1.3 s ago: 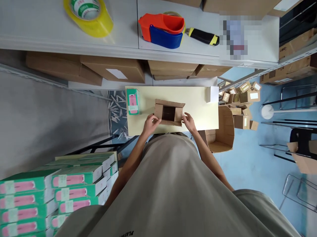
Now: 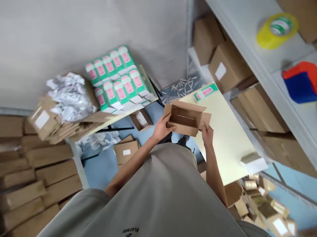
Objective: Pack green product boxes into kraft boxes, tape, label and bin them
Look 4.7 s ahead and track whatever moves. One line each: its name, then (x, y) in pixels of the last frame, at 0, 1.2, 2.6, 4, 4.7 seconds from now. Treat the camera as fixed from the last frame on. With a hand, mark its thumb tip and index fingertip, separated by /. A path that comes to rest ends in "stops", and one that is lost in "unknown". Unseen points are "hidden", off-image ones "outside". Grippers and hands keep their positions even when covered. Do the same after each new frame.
kraft cardboard box with white label: (187, 118) (97, 89) (86, 83) (103, 88) (113, 92)
crumpled white paper wad: hidden (73, 114) (86, 88) (96, 92) (103, 93)
crumpled white paper wad: hidden hidden hidden (37, 108) outside
left hand: (174, 126)/(171, 113) (61, 113)/(60, 112) (49, 111)/(53, 110) (56, 112)/(57, 113) (20, 94)/(17, 89)
right hand: (202, 122)/(199, 123) (90, 79)/(113, 85) (80, 70)/(103, 84) (101, 85)/(120, 96) (113, 94)/(128, 105)

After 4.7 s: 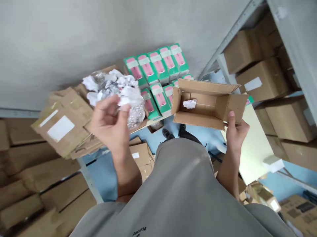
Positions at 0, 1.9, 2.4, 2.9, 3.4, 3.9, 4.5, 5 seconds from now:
kraft cardboard box with white label: (204, 104) (270, 131) (256, 132) (251, 130) (246, 128) (250, 127) (252, 115) (190, 92)
green and pink product box: (249, 100) (263, 100) (268, 132) (258, 132) (252, 130) (254, 128) (255, 118) (189, 99)
crumpled white paper wad: (190, 104) (267, 129) hidden hidden hidden hidden hidden hidden
crumpled white paper wad: (130, 97) (274, 133) hidden hidden hidden (255, 130) (258, 114) (192, 89)
left hand: (131, 107)/(120, 99) (255, 110)/(250, 104) (252, 125)/(260, 124) (245, 123)/(253, 124) (242, 122)/(248, 122) (245, 115)/(244, 112) (236, 110)/(232, 111) (166, 102)/(161, 107)
right hand: (231, 111)/(224, 119) (286, 143)/(273, 141) (263, 142)/(268, 139) (250, 142)/(257, 136) (245, 140)/(251, 134) (257, 140)/(251, 143) (270, 126)/(264, 131) (215, 92)/(212, 93)

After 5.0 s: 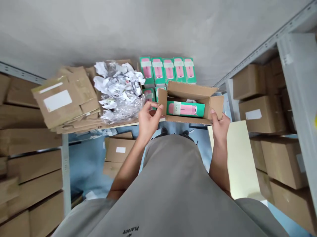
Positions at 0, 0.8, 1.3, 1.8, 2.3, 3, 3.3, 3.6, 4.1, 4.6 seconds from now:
kraft cardboard box with white label: (188, 103) (179, 98) (180, 98) (179, 98) (180, 97) (181, 96) (179, 96) (181, 99) (235, 142) (246, 163)
green and pink product box: (186, 109) (176, 103) (180, 101) (179, 102) (178, 102) (182, 100) (186, 99) (190, 100) (241, 148) (250, 171)
crumpled white paper wad: (191, 101) (180, 95) (181, 94) (182, 94) (181, 94) (182, 93) (182, 93) (188, 95) (240, 140) hidden
crumpled white paper wad: hidden (126, 92) (167, 88) (167, 101) (167, 102) (166, 100) (166, 100) (170, 100) (225, 133) (242, 156)
crumpled printed paper wad: hidden hidden hidden hidden (108, 105) (169, 92) (180, 102) (183, 102) (233, 144) (243, 164)
left hand: (163, 105)/(157, 109) (131, 95)/(125, 88) (164, 93)/(165, 80) (143, 94)/(139, 84) (112, 99)/(112, 102) (176, 87)/(180, 81) (173, 93)/(168, 81) (163, 100)/(158, 89) (221, 128)/(226, 121) (239, 151)/(243, 149)
right hand: (212, 110)/(210, 111) (199, 98)/(199, 101) (199, 96)/(198, 100) (200, 97)/(198, 100) (199, 95)/(199, 99) (199, 94)/(197, 99) (199, 95)/(197, 99) (203, 103)/(201, 107) (248, 158)/(237, 162) (253, 176)/(245, 178)

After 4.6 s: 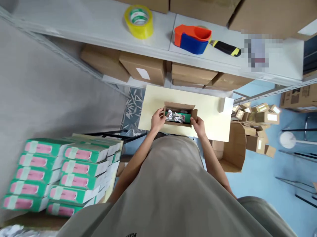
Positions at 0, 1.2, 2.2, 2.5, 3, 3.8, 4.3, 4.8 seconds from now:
orange and blue tape dispenser: (192, 39) (192, 39) (192, 39) (192, 39) (192, 39) (192, 39) (192, 33) (186, 51)
left hand: (165, 116)/(166, 109) (172, 118)/(174, 109) (172, 117)/(174, 110) (175, 124)/(174, 116) (172, 115)/(171, 101) (171, 110)/(173, 113) (182, 60)/(189, 55) (178, 88)/(180, 84)
right hand: (190, 116)/(193, 121) (186, 116)/(189, 109) (187, 116)/(189, 107) (184, 116)/(185, 114) (193, 117)/(197, 104) (190, 115)/(188, 115) (190, 43)/(191, 36) (184, 63)/(190, 55)

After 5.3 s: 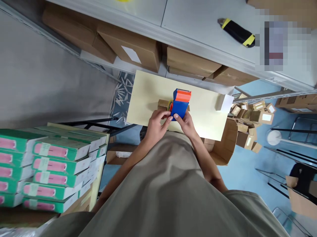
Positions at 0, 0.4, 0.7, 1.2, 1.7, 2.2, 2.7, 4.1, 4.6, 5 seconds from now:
kraft cardboard box with white label: (166, 106) (166, 106) (166, 106) (166, 106) (166, 106) (166, 106) (166, 106) (171, 110) stops
orange and blue tape dispenser: (180, 104) (177, 111) (174, 117) (177, 122) (183, 110) (180, 111) (182, 109) (177, 111) (209, 116) (200, 116)
left hand: (172, 116)/(171, 114) (164, 100)/(167, 104) (173, 106)/(171, 106) (165, 108)/(163, 110) (152, 101)/(150, 105) (151, 101)/(150, 106) (149, 102)/(149, 108) (174, 119)/(167, 100) (173, 115)/(165, 99) (173, 116)/(165, 99)

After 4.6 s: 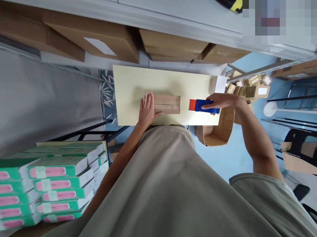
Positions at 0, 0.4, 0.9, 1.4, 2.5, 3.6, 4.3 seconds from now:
kraft cardboard box with white label: (164, 104) (164, 103) (167, 106) (165, 112) (163, 101) (160, 98) (158, 94)
orange and blue tape dispenser: (203, 106) (194, 106) (195, 95) (188, 65) (195, 101) (195, 99) (201, 119)
left hand: (166, 110)/(153, 94) (165, 111)/(154, 94) (171, 108)/(162, 88) (158, 85)/(161, 69) (151, 108)/(148, 103) (164, 105)/(160, 105) (196, 118)/(191, 117)
right hand: (199, 110)/(208, 111) (192, 108)/(196, 106) (193, 101)/(200, 98) (186, 76)/(192, 69) (176, 110)/(176, 103) (194, 105)/(194, 100) (203, 124)/(204, 121)

